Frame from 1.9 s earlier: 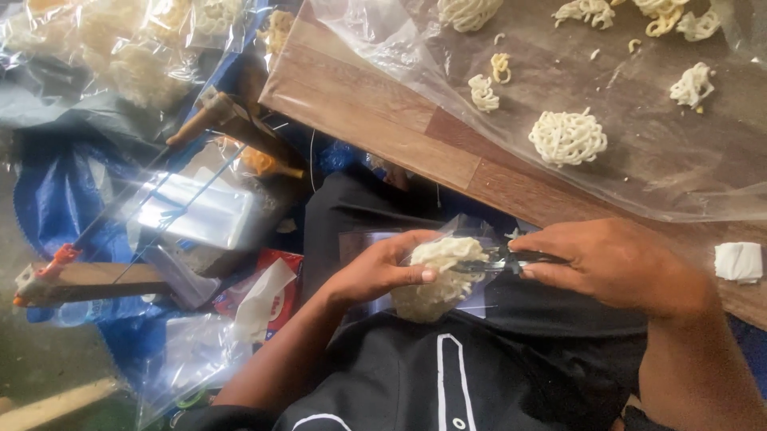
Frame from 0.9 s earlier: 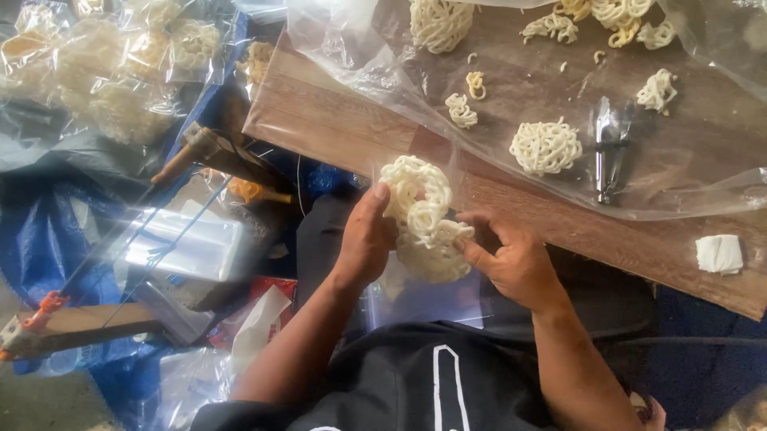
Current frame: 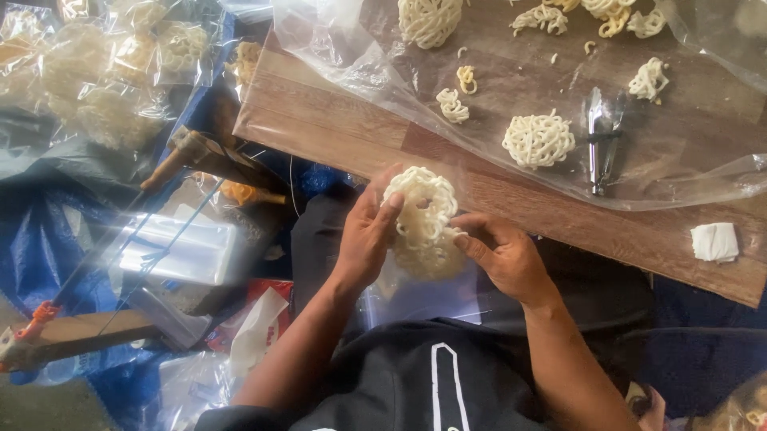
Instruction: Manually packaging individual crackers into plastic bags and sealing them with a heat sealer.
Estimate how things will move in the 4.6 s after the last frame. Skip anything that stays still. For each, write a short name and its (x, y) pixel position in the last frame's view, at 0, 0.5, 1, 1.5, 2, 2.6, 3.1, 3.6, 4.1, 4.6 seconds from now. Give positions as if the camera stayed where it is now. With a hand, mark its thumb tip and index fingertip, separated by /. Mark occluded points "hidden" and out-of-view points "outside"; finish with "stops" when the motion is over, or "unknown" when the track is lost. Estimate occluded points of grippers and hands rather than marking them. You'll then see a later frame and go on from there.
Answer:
small clear bag of crackers: (424, 224) (430, 231) (459, 258) (449, 266) (467, 243) (475, 254) (450, 260) (421, 225) (425, 249) (358, 222)
left hand: (401, 195)/(404, 167) (422, 206)/(419, 184) (450, 230)/(463, 216) (437, 221)/(454, 212) (451, 282)/(442, 249) (454, 297)/(450, 223) (453, 233)/(451, 208) (397, 186)/(394, 188) (422, 211)/(410, 205) (304, 201)/(315, 191)
right hand: (453, 242)/(447, 229) (450, 254)/(449, 243) (484, 237)/(476, 210) (477, 227)/(480, 216) (505, 208)/(508, 200) (508, 215)/(513, 215) (478, 244)/(488, 196) (436, 275)/(435, 247) (440, 237)/(446, 201) (378, 170)/(387, 156)

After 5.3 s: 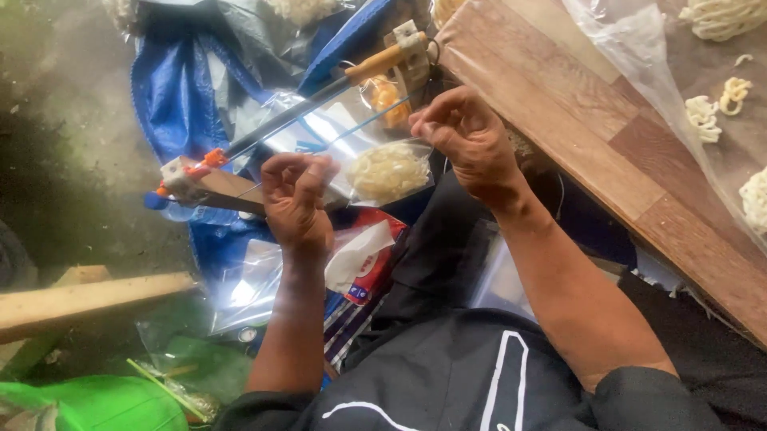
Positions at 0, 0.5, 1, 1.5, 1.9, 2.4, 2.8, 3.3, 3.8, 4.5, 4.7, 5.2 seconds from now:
small clear bag of crackers: (386, 170) (331, 181) (332, 177) (332, 168) (331, 168) (337, 168) (418, 197) (579, 308) hidden hidden hidden hidden
small clear plastic bag: hidden hidden hidden hidden hidden hidden hidden hidden (580, 300) (579, 296) (588, 302) (611, 285)
round white lattice cracker: (756, 204) (756, 204) (756, 204) (756, 204) (756, 204) (756, 204) (756, 204) (756, 204) (756, 204) (756, 204) outside (761, 211)
left hand: (317, 165)/(306, 163) (277, 193)/(272, 179) (275, 179)/(272, 170) (260, 164)/(250, 167) (258, 159)/(248, 167) (259, 163)/(251, 170) (369, 210)/(365, 170) (529, 258)/(536, 252) (589, 238)/(591, 214) (589, 267)/(586, 263) (592, 280)/(592, 272) (610, 248)/(590, 263)
right hand: (418, 128)/(426, 115) (365, 137)/(349, 129) (349, 124)/(348, 122) (336, 95)/(360, 98) (339, 94)/(363, 96) (346, 95)/(370, 98) (434, 132)/(449, 116) (636, 251)/(608, 246) outside outside outside outside

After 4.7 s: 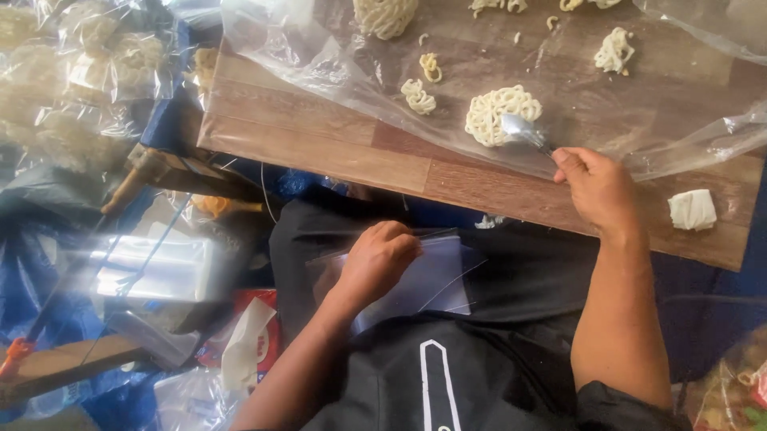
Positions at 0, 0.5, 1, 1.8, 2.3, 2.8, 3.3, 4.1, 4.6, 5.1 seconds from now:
metal tongs: (546, 146) (552, 179) (546, 232) (536, 236) (472, 126) (470, 122) (520, 208) (632, 101) (616, 88) (530, 222)
small clear plastic bag: (413, 273) (407, 254) (406, 236) (420, 253) (401, 302) (367, 236) (383, 220) (390, 230) (390, 215) (420, 222)
round white lattice cracker: (502, 115) (494, 138) (473, 217) (422, 254) (397, 308) (371, 248) (381, 222) (386, 244) (380, 229) (409, 222)
small white cracker piece: (417, 97) (417, 97) (417, 97) (417, 97) (417, 97) (427, 88) (433, 196) (417, 213) (412, 199) hidden
white cracker chunk: (614, 50) (614, 50) (614, 50) (614, 50) (614, 50) (614, 50) (614, 50) (614, 50) (590, 42) (453, 215)
left hand: (417, 252)/(415, 246) (398, 226)/(402, 242) (399, 240)/(393, 232) (401, 258)/(415, 238) (392, 298)/(403, 288) (364, 279)/(366, 242) (359, 254)/(358, 216) (390, 266)/(383, 227) (382, 255)/(374, 214) (378, 245)/(386, 204)
right hand: (561, 157)/(556, 169) (573, 188)/(562, 178) (567, 251)/(558, 223) (553, 258)/(535, 223) (472, 148)/(487, 120) (476, 135)/(481, 118) (545, 231)/(532, 188) (630, 121)/(651, 105) (616, 111)/(633, 94) (556, 243)/(539, 209)

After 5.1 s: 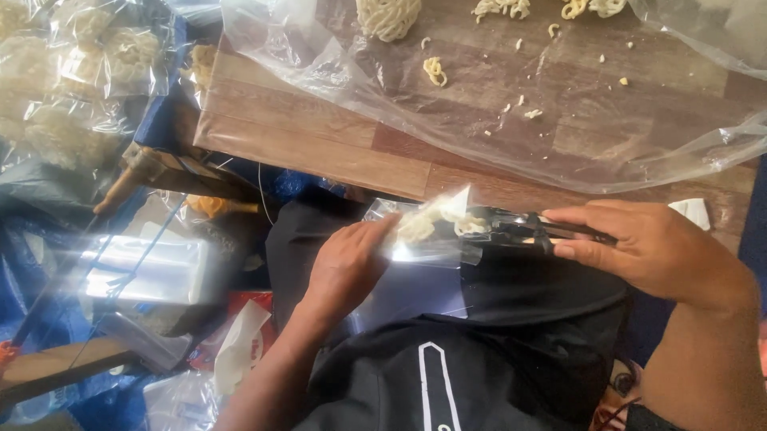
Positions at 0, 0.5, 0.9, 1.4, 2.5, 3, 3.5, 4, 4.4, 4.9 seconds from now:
metal tongs: (539, 232) (552, 111) (546, 34) (585, 141) (517, 240) (593, 197) (637, 41) (615, 77) (569, 173) (498, 261)
small clear plastic bag: (428, 229) (399, 234) (380, 233) (402, 219) (450, 269) (431, 256) (393, 257) (408, 293) (422, 267) (437, 267)
round white lattice cracker: (415, 226) (398, 247) (379, 247) (392, 229) (440, 282) hidden hidden hidden hidden hidden
white cracker chunk: (461, 223) (417, 224) (394, 222) hidden hidden hidden hidden hidden hidden hidden
curved white cracker piece: (501, 8) (501, 8) (501, 8) (495, 120) (438, 250) hidden hidden hidden hidden hidden
looped white cracker piece: (606, 7) (606, 7) (606, 7) (606, 7) (606, 7) (606, 7) (606, 7) (591, 39) (503, 146) (453, 263)
left hand: (383, 250)/(393, 209) (392, 274)/(383, 218) (378, 274)/(368, 221) (380, 260)/(370, 202) (415, 303)/(428, 251) (404, 284)/(420, 239) (355, 241)/(379, 230) (385, 271)/(409, 259) (415, 307)/(407, 230) (409, 300)/(411, 218)
right hand: (566, 255)/(548, 219) (581, 140)/(578, 109) (553, 48)/(568, 38) (601, 169)/(609, 127) (542, 271)/(528, 227) (608, 237)/(611, 180) (636, 57)/(636, 65) (618, 97)/(621, 92) (594, 205)/(587, 164) (545, 282)/(521, 230)

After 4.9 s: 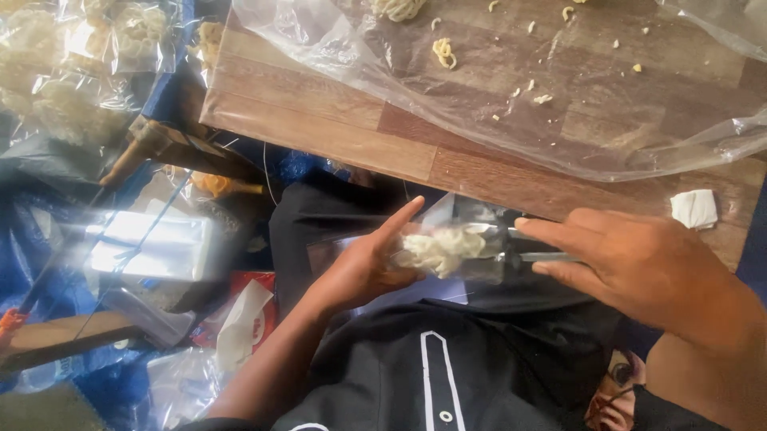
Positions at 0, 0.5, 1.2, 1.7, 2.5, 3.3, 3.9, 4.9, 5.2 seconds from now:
metal tongs: (508, 243) (581, 122) (590, 134) stops
small clear plastic bag: (443, 250) (419, 223) (346, 221) (288, 240) (238, 260) (238, 259) (240, 254) (255, 251) (343, 282)
left hand: (413, 283)/(419, 200) (404, 265)/(399, 182) (276, 202)/(273, 180) (173, 238)/(184, 229) (151, 308)/(139, 297) (123, 298)/(113, 294) (119, 286)/(113, 291) (108, 308)/(96, 291) (280, 278)/(299, 263)
right hand: (553, 268)/(532, 215) (576, 150)/(609, 107) (334, 174)/(333, 168) (249, 188)/(258, 194) (199, 225)/(181, 226) (162, 210)/(180, 194) (155, 197)/(182, 185) (176, 198)/(198, 184) (304, 262)/(293, 243)

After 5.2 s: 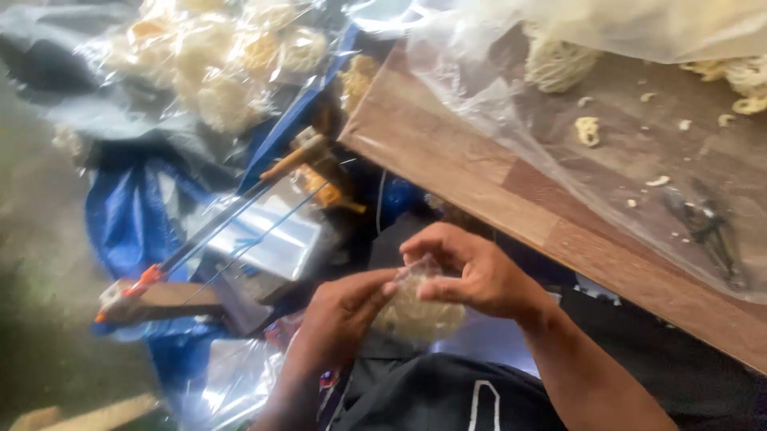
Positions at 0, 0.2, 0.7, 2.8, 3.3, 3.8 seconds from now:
small clear plastic bag: (418, 308) (469, 331) (318, 13) outside hidden hidden
large clear plastic sack of crackers: (635, 96) (635, 96) (635, 96) hidden hidden (618, 133)
left hand: (390, 289)/(405, 279) (460, 305)/(460, 302) (511, 285)/(508, 252) (524, 292)/(527, 283) (521, 297)/(528, 288) (535, 300)/(537, 280)
right hand: (423, 280)/(415, 259) (501, 283)/(493, 287) (707, 247)/(753, 224) unknown

